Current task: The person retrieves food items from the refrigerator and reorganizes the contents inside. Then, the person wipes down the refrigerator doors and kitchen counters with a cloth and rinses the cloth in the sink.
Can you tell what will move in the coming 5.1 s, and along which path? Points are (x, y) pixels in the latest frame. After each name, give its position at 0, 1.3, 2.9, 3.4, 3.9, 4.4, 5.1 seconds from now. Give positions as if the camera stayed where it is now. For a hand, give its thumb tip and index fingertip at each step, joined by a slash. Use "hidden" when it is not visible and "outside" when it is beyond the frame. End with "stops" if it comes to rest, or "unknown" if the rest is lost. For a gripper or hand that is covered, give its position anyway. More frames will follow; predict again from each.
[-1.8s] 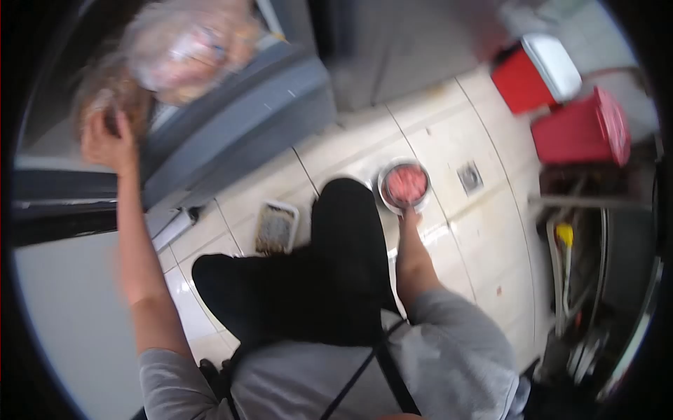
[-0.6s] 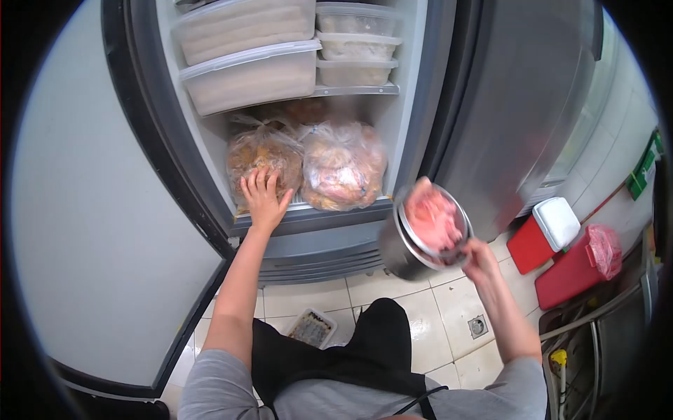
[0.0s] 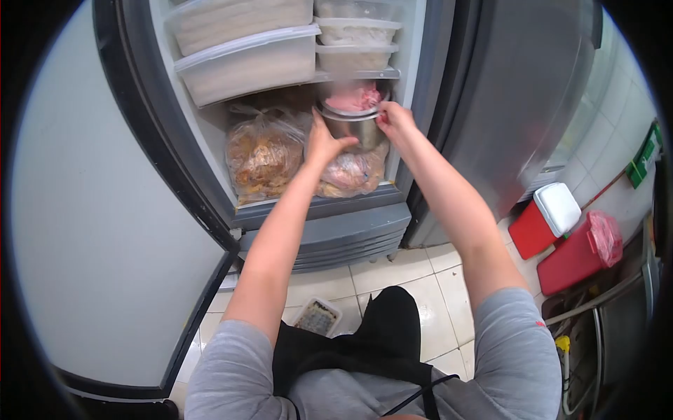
small white food tray: (318, 318) hidden (246, 121) (241, 113) stops

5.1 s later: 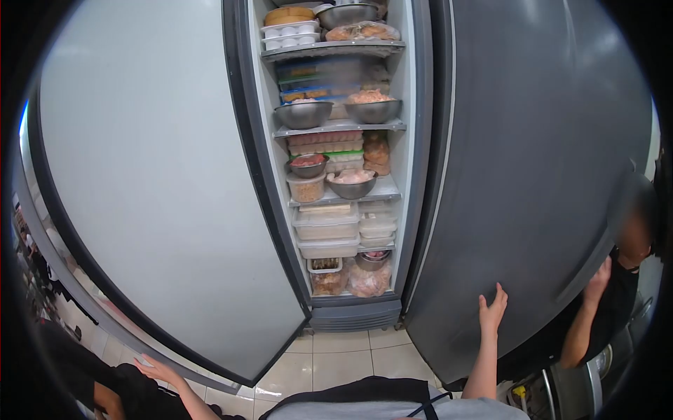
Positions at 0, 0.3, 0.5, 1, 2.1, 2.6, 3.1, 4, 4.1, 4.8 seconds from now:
gray refrigerator door: (163, 189) (162, 190) (161, 194) (185, 251) (327, 281) (348, 209) stops
gray refrigerator door: (531, 184) (532, 193) (529, 201) (503, 279) (505, 288) (505, 288) (505, 288) (505, 288) (505, 288) (505, 280)
left hand: (143, 352)/(133, 356) (131, 346)/(124, 347) (127, 338)/(122, 336) (126, 317)/(132, 313) (365, 270)/(356, 277) unknown
right hand: (483, 295)/(499, 281) (468, 306)/(485, 291) (461, 309)/(476, 294) (455, 317)/(466, 302) (461, 375)/(466, 366) unknown

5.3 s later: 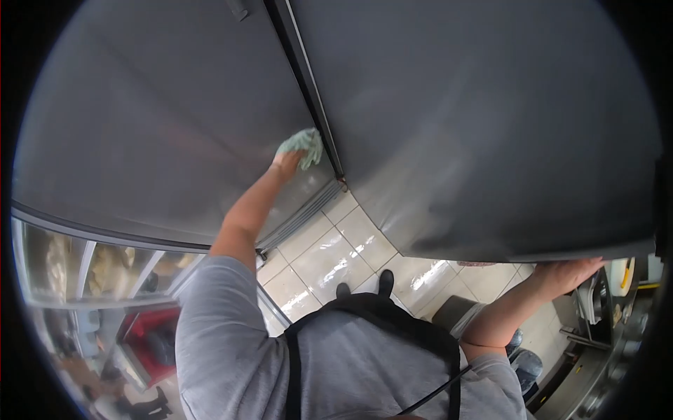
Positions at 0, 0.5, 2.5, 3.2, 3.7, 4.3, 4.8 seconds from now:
gray refrigerator door: (489, 131) (479, 114) (454, 51) (483, 50) (490, 73) (435, 101) (421, 125)
green cloth: (303, 147) (296, 131) hidden hidden (237, 88) (128, 219) (130, 208)
left hand: (299, 150)/(310, 136) (285, 142)/(294, 129) unknown
right hand: (598, 252)/(611, 230) (595, 238)/(607, 219) (596, 228)/(605, 217) (594, 238)/(611, 214) (586, 247)/(610, 218) (602, 234)/(614, 213) (607, 230)/(619, 206)

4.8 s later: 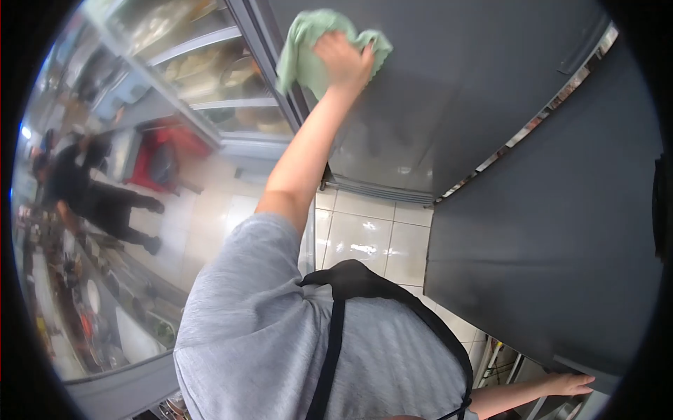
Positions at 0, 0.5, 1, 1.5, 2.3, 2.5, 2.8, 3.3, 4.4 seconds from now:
gray refrigerator door: (563, 241) (544, 243) (545, 252) (553, 252) (556, 264) (550, 260) (525, 255) (577, 282) (577, 282)
glass refrigerator door: (126, 226) (117, 206) (144, 152) (216, 80) (263, 73) stops
green cloth: (326, 50) (108, 155) (100, 106) outside (467, 118) (484, 95) (411, 184) (528, 86) (527, 67)
left hand: (373, 43)/(330, 28) (89, 107)/(71, 124) (92, 92)/(88, 94) unknown
right hand: (595, 375)/(601, 375) (593, 378)/(594, 377) (590, 386)/(593, 384) (587, 379)/(595, 377) (583, 375)/(584, 375) (578, 378)/(578, 386) (575, 364)/(582, 374) (536, 297)/(549, 293) (515, 253)/(521, 249)

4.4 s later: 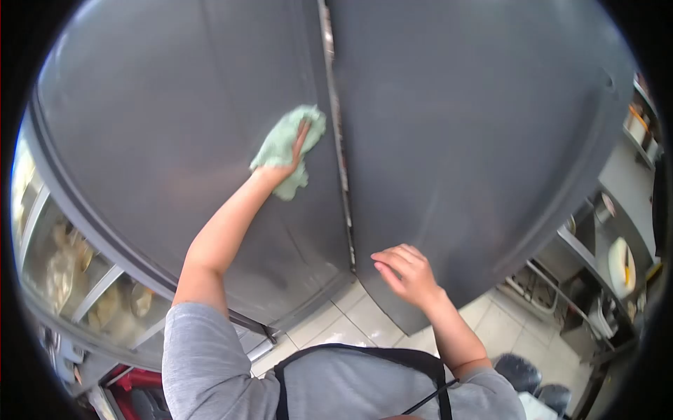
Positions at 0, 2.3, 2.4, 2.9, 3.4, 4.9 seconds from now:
green cloth: (289, 147) (485, 294) (454, 318) (427, 367) (409, 354) (142, 82)
left hand: (303, 144)/(305, 120) (397, 304)/(398, 300) (402, 308)/(403, 304) (447, 347)/(447, 358) (423, 332)/(425, 340) outside
right hand: (382, 263)/(382, 256) (479, 289)/(494, 281) (453, 324)/(459, 313) (454, 380)/(463, 365) outside (87, 90)/(90, 64)

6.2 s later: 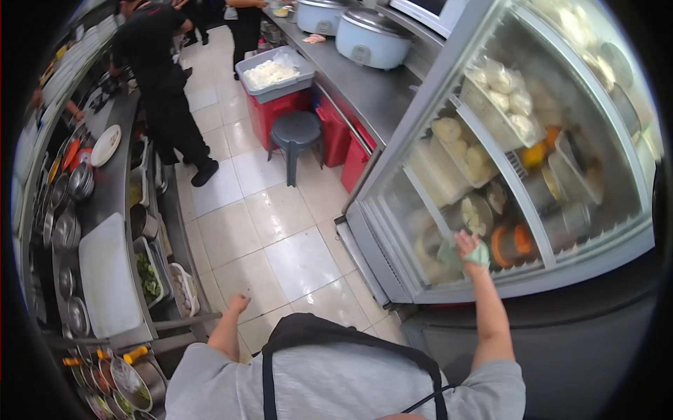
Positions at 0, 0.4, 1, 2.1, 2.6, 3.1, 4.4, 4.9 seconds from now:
green cloth: (466, 253) hidden (467, 205) (499, 11) (454, 46) (410, 124) hidden (475, 85)
left hand: (250, 295)/(246, 299) (265, 289)/(260, 292) (246, 309)/(242, 311) (264, 217)/(259, 217) (269, 117)/(263, 119) (329, 85)/(329, 86) (386, 5)/(389, 7) (384, 12)/(388, 11)

